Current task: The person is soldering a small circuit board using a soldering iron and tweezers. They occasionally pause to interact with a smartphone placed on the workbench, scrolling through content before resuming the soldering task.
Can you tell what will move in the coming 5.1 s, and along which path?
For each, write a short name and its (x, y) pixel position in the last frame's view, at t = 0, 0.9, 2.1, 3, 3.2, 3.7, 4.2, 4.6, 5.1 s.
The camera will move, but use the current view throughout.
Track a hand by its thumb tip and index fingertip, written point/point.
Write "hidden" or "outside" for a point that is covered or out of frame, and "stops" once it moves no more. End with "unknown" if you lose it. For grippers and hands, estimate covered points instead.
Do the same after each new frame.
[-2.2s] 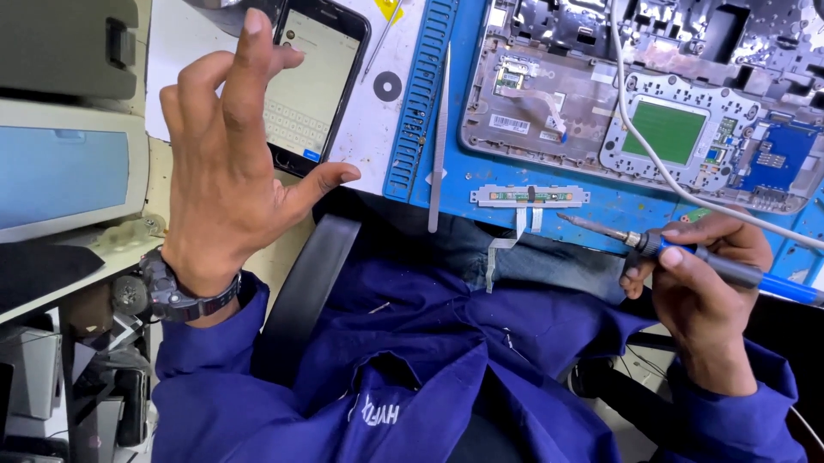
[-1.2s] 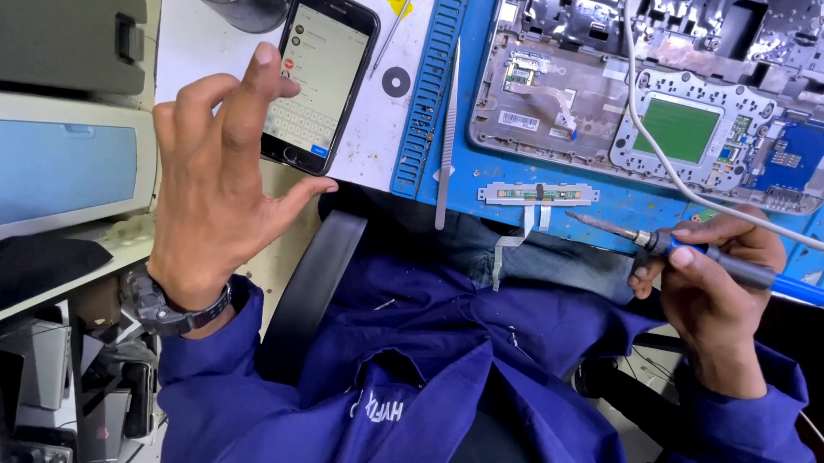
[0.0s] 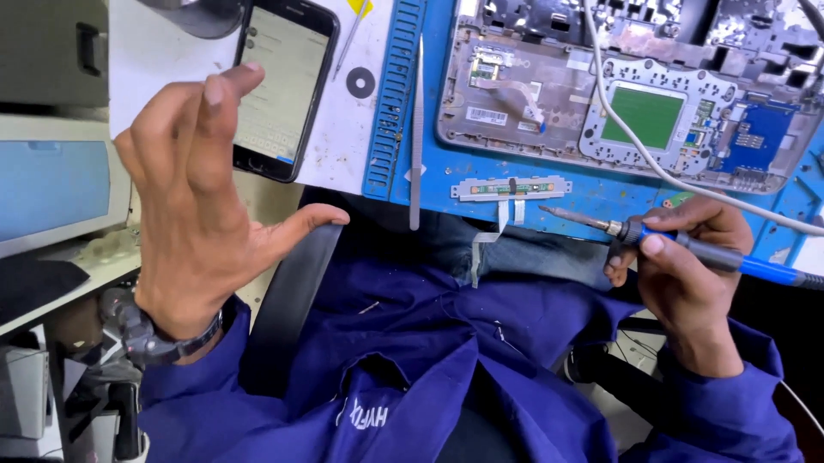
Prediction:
blue and black soldering iron: (682, 246) (680, 234) (689, 222) (686, 227) (684, 226) (688, 228) (692, 227) (695, 226) (699, 222)
left hand: (357, 223)/(221, 97) (479, 171)/(484, 170) (486, 174)/(487, 171) (425, 182)/(440, 182) (424, 189)/(435, 192) (407, 190)/(424, 181) (331, 178)/(251, 85) (323, 180)/(212, 82) (323, 181)/(206, 82)
right hand: (644, 239)/(657, 231) (633, 230)/(648, 212) (641, 216)/(654, 203) (645, 212)/(658, 212) (646, 211)/(657, 207) (646, 216)/(660, 212) (654, 220)/(660, 211) (663, 225)/(660, 207) (667, 223)/(661, 204)

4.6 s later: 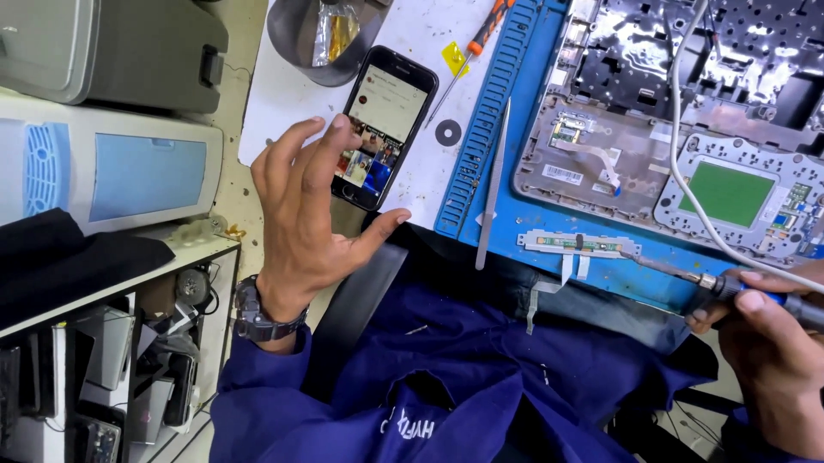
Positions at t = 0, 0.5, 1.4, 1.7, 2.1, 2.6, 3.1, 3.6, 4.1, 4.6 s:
blue and black soldering iron: (783, 304) (787, 300) (797, 299) (796, 299) (793, 303) (793, 302) (792, 305) (786, 323) (750, 305) (742, 305)
left hand: (411, 211)/(342, 124) (411, 211)/(336, 122) (419, 205)/(337, 114) (424, 209)/(342, 117) (428, 215)/(354, 118) (439, 231)/(379, 140) (435, 228)/(369, 147) (455, 240)/(424, 178) (470, 212)/(473, 201) (504, 235)/(515, 234)
right hand: (745, 297)/(742, 277) (749, 295)/(744, 274) (746, 287)/(754, 274) (744, 287)/(747, 279) (741, 289)/(754, 281) (738, 288)/(754, 281) (740, 289)/(759, 286) (727, 311)/(736, 294) (699, 296)/(701, 281) (692, 297)/(699, 281)

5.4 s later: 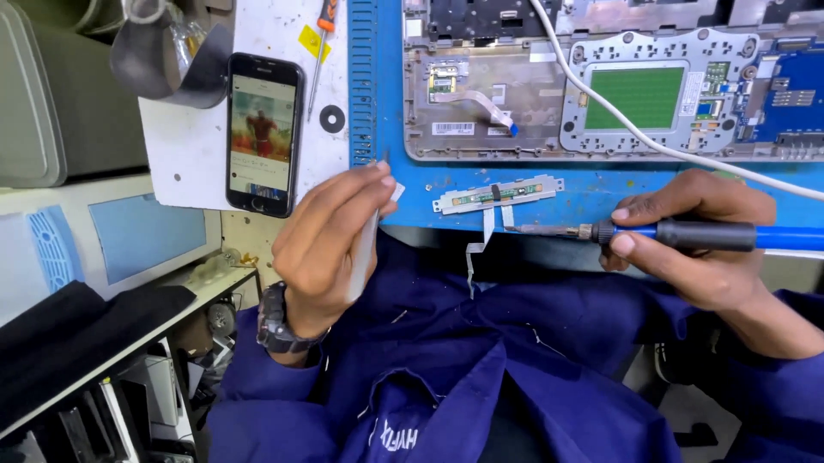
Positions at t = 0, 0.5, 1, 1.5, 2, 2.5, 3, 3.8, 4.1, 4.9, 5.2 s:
blue and black soldering iron: (663, 234) (656, 232) (698, 214) (696, 217) (696, 218) (689, 218) (683, 216) stops
metal tweezers: (368, 229) (369, 220) (388, 257) (426, 243) (421, 240) (416, 235) stops
left hand: (381, 200)/(390, 192) (404, 222)/(384, 200) (444, 235)/(428, 217) (467, 219)/(467, 206) (473, 216)/(462, 207) (471, 211)/(459, 206) stops
right hand: (613, 235)/(623, 219) (609, 240)/(613, 215) (645, 204)/(647, 195) (639, 205)/(635, 201) (638, 206)/(640, 199) (631, 203)/(638, 200) (627, 207)/(629, 200) (628, 205)/(630, 198) (631, 199)/(644, 191) (628, 197)/(638, 190) (628, 203)/(632, 193)

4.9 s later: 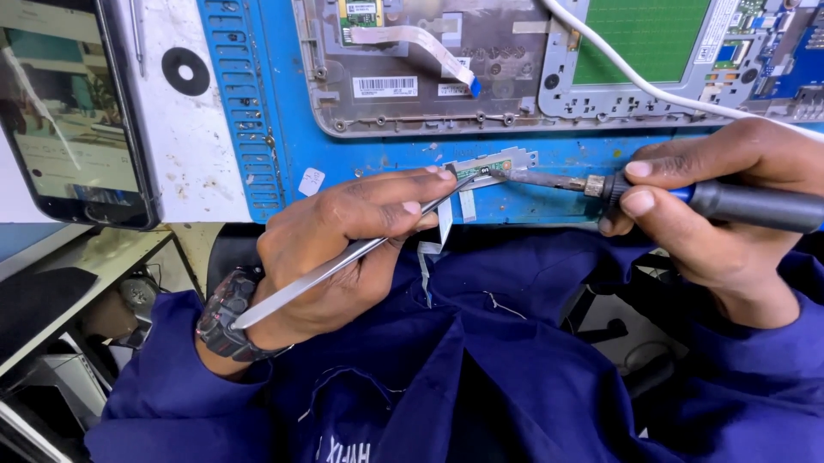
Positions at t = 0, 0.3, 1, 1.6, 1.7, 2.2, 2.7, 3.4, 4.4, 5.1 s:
blue and black soldering iron: (698, 198) (698, 202) (693, 206) (707, 196) (706, 198) (695, 222) (687, 228) (717, 229) (711, 222) (697, 227)
metal tweezers: (352, 253) (349, 250) (347, 250) (360, 246) (348, 262) (401, 266) (387, 293) (418, 287) (365, 222) (365, 221)
left hand: (423, 215)/(416, 219) (422, 216)/(412, 219) (420, 213)/(411, 218) (403, 246)/(406, 234) (404, 264)/(402, 244) outside/(404, 258) (357, 325)/(299, 153) (431, 302)/(424, 258) (434, 198)/(446, 197) (435, 201)/(442, 197)
right hand: (626, 182)/(638, 170) (626, 189)/(630, 174) (624, 196)/(635, 180) (640, 191)/(657, 168) (637, 195)/(653, 170) (630, 225)/(634, 200) (623, 225)/(629, 211) (628, 235)/(640, 211) (629, 208)/(642, 192) (619, 206)/(637, 199)

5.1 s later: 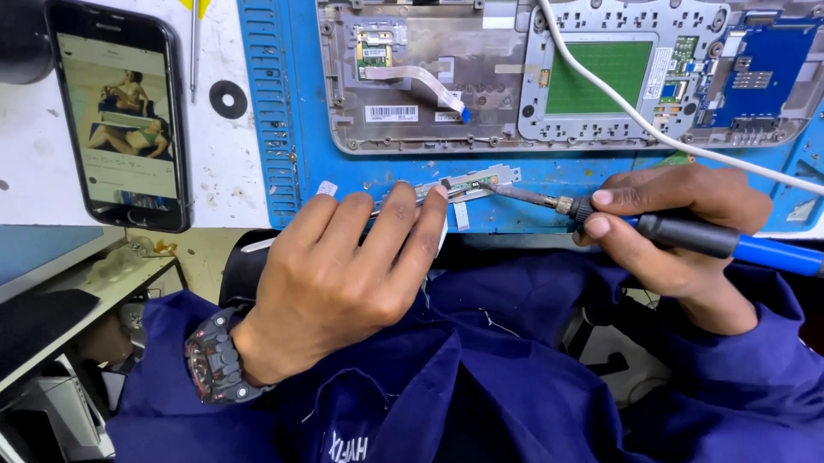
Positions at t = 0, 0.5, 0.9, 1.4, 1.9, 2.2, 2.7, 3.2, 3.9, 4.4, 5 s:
blue and black soldering iron: (654, 228) (651, 235) (656, 229) (654, 222) (659, 211) (660, 210) (660, 210) (656, 213) (683, 204) (685, 199) (690, 199)
metal tweezers: (366, 216) (365, 214) (361, 212) (360, 214) (356, 209) (351, 210) (353, 210) (359, 209) (367, 236) (391, 247) (388, 310)
narrow circuit board in metal bracket with ribbon cables: (445, 188) (446, 187) (446, 188) (445, 188) (444, 189) (443, 189) (443, 191) (443, 190) (445, 192) (447, 204) (427, 230)
left hand: (426, 199)/(433, 197) (427, 196)/(425, 193) (430, 191)/(416, 196) (430, 189)/(407, 201) (431, 186)/(396, 204) (424, 183)/(390, 205) (426, 188)/(395, 204) (427, 186)/(401, 204) (415, 195)/(409, 203) (417, 218)/(427, 215) (388, 284)/(423, 276)
right hand: (588, 212)/(603, 205) (590, 219)/(605, 211) (595, 211)/(614, 201) (594, 207)/(609, 193) (596, 204)/(615, 186) (603, 203)/(619, 187) (601, 203)/(618, 186) (594, 205)/(612, 190) (629, 187)/(643, 180) (626, 182)/(644, 177) (637, 179)/(655, 177)

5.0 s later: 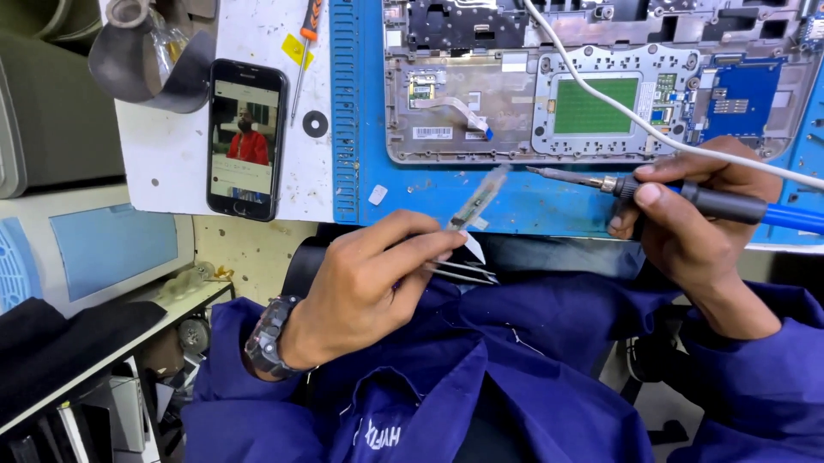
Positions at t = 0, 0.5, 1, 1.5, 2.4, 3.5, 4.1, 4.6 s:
blue and black soldering iron: (688, 197) (717, 210) (792, 225) (702, 232) (622, 255) stops
metal tweezers: (431, 266) (427, 329) (487, 274) (422, 258) (413, 243) (402, 229) (385, 218) (393, 217)
narrow circuit board in metal bracket with ribbon cables: (463, 219) (445, 268) (511, 236) (509, 221) (494, 203) stops
left hand: (431, 248)/(459, 239) (439, 288)/(455, 281) (536, 232)/(514, 259) (473, 229)/(463, 207) (458, 205)/(457, 209) (468, 242)/(444, 214) (427, 198)/(433, 207) (430, 197)/(438, 205)
right hand: (640, 181)/(656, 180) (665, 196)/(676, 190) (735, 204)/(749, 198) (650, 226)/(667, 212) (575, 249)/(591, 235) stops

